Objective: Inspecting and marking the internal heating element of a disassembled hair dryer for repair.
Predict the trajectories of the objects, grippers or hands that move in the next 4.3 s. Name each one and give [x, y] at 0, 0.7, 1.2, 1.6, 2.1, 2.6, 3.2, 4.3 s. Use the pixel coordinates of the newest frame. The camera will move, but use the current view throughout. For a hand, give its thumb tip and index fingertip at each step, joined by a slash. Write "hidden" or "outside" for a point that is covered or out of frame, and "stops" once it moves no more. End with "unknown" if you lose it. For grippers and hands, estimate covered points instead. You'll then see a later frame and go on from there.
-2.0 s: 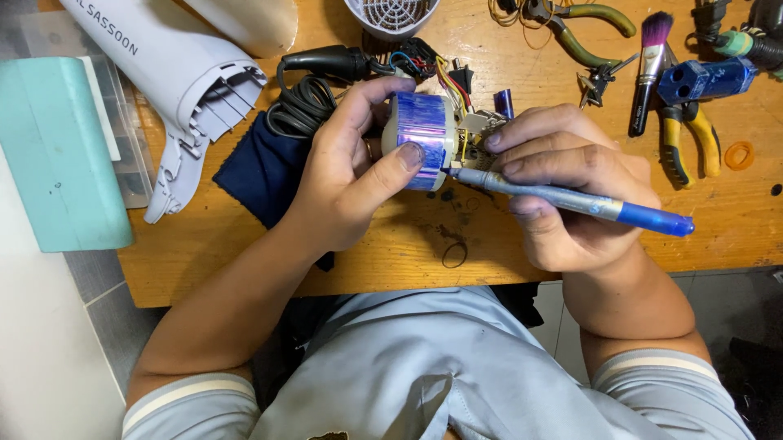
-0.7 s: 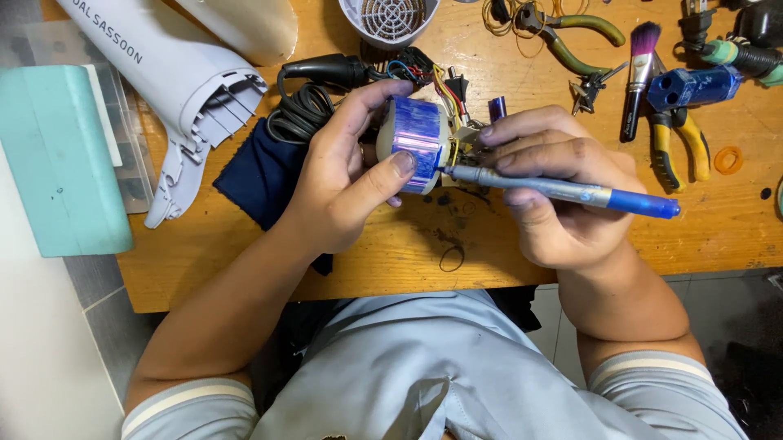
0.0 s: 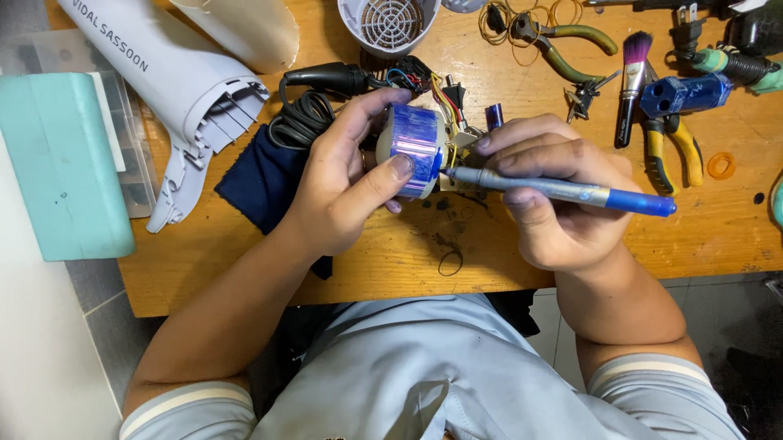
left hand: [406, 164]/[407, 96] [406, 161]/[408, 100] [407, 170]/[414, 99] [405, 172]/[411, 93] [409, 171]/[413, 93] [408, 169]/[412, 93] [407, 169]/[411, 95] [402, 199]/[411, 118]
right hand: [521, 184]/[510, 166] [515, 185]/[505, 170] [514, 193]/[505, 173] [521, 185]/[507, 167] [519, 198]/[507, 176] [518, 195]/[511, 173] [511, 204]/[506, 180] [514, 190]/[505, 168]

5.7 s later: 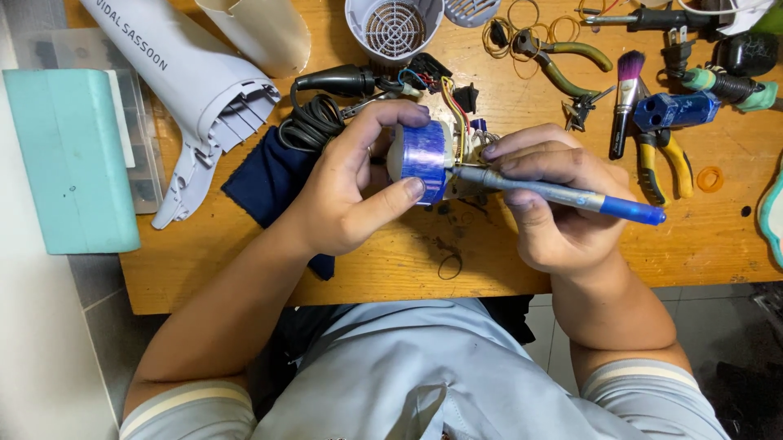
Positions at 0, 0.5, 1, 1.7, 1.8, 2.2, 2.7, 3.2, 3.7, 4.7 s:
blue and silver marker pen: [557, 193] [559, 188] [560, 187] [557, 200] [560, 196] [555, 200] [552, 195] [554, 188] [549, 193] [541, 201]
right hand: [517, 191]/[509, 172] [519, 187]/[513, 173] [521, 185]/[514, 169] [518, 193]/[508, 181] [515, 194]/[508, 182] [514, 194]/[505, 180] [510, 191]/[504, 177] [513, 190]/[503, 176] [509, 191]/[499, 175] [504, 199]/[494, 184]

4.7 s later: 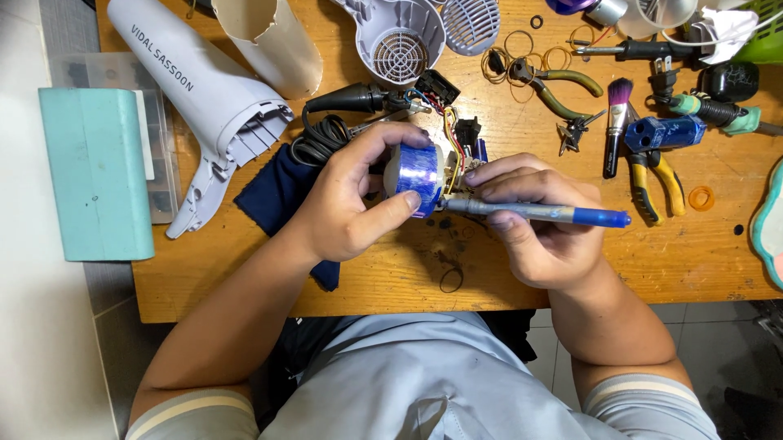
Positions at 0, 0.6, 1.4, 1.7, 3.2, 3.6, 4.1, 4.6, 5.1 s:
blue and silver marker pen: [533, 211] [540, 205] [546, 172] [553, 182] [549, 200] stops
left hand: [413, 198]/[422, 143] [416, 202]/[425, 131] [420, 194]/[424, 134] [416, 192]/[420, 131] [415, 211]/[421, 146] [415, 214]/[425, 149] [427, 209]/[431, 155] stops
right hand: [499, 209]/[491, 196] [504, 208]/[494, 195] [527, 180]/[509, 166] [530, 188]/[516, 173] [515, 208]/[503, 190] [514, 212]/[503, 193] [515, 212]/[504, 195] [511, 217]/[503, 199] [515, 212]/[506, 194]

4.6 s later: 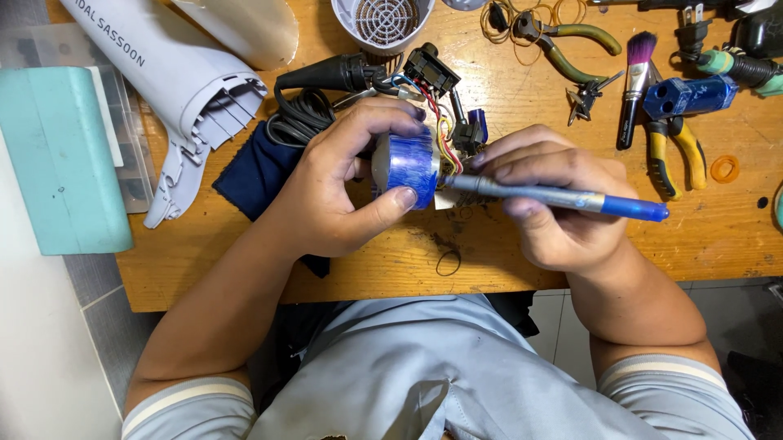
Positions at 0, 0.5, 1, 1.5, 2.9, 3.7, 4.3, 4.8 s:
hair dryer heating element assembly with blue fan housing: [416, 167] [416, 168] [416, 169] [419, 174] [346, 280] [326, 174] [449, 142] [436, 146]
blue and silver marker pen: [554, 197] [555, 190] [555, 189] [555, 187] [641, 220] [682, 180] [668, 212] [581, 200]
left hand: [409, 192]/[416, 133] [409, 195]/[416, 131] [411, 199]/[419, 132] [412, 205]/[417, 132] [406, 284]/[326, 228] [365, 219]/[306, 213] [429, 193]/[430, 113] [420, 195]/[420, 118]
right hand: [509, 207]/[501, 184] [514, 202]/[505, 178] [519, 197]/[509, 174] [515, 190]/[507, 171] [619, 216]/[601, 185] [666, 184]/[671, 135] [640, 213]/[642, 171] [538, 204]/[531, 177]

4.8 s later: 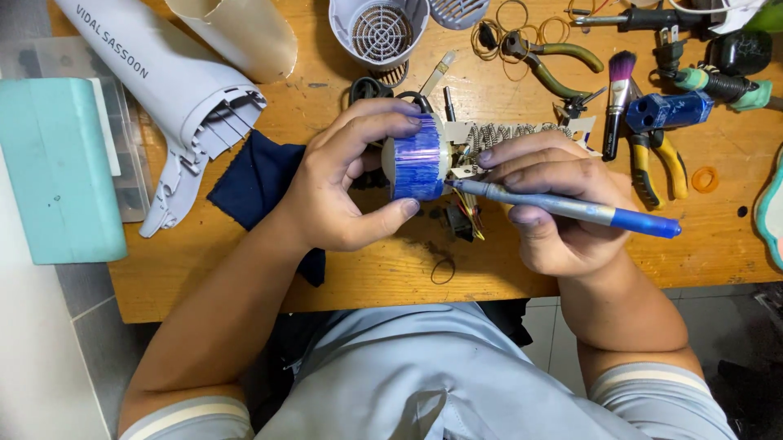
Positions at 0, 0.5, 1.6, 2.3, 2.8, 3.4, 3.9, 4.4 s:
blue and silver marker pen: [563, 205] [556, 201] [543, 205] [544, 212] [542, 215] [547, 205] stops
left hand: [412, 203]/[412, 130] [410, 205]/[413, 133] [412, 206]/[412, 133] [412, 204]/[411, 132] [408, 208]/[408, 148] [413, 200]/[410, 144] [415, 201]/[416, 127] [412, 203]/[414, 122]
right hand: [523, 209]/[517, 185] [517, 205]/[510, 183] [498, 211]/[495, 190] [504, 212]/[499, 190] [502, 217]/[497, 195] [508, 213]/[501, 192] [510, 210]/[501, 187] [504, 216]/[496, 194]

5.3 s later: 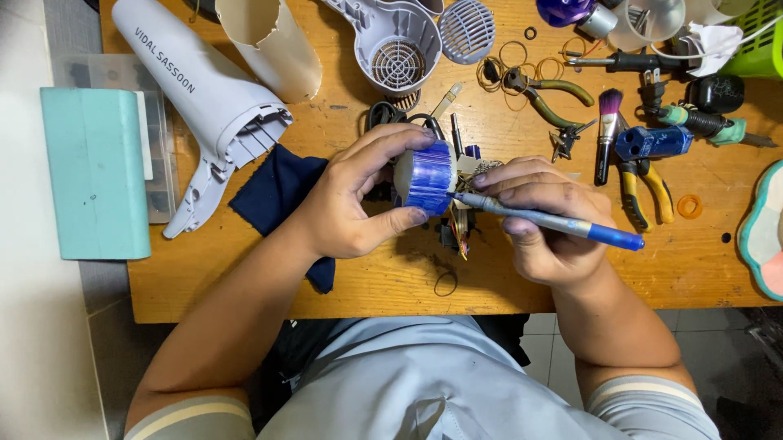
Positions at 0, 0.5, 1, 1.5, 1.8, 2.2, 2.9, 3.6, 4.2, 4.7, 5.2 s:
blue and silver marker pen: [547, 220] [545, 213] [544, 216] [541, 217] [537, 222] [547, 216] [543, 219] [537, 226] [545, 218] [617, 227] [566, 393]
left hand: [424, 214]/[428, 141] [420, 209]/[428, 141] [420, 209]/[428, 144] [415, 209]/[425, 142] [416, 210]/[424, 144] [416, 219]/[425, 160] [412, 220]/[422, 169] [412, 220]/[421, 170] [411, 222]/[423, 141] [415, 221]/[421, 147] [417, 214]/[419, 140]
right hand: [511, 223]/[506, 204] [510, 217]/[504, 197] [509, 213]/[505, 196] [508, 216]/[503, 201] [504, 222]/[500, 206] [513, 218]/[508, 203] [508, 220]/[504, 201] [502, 225]/[498, 205] [511, 221]/[506, 203] [590, 241]/[577, 228] outside/[612, 439]

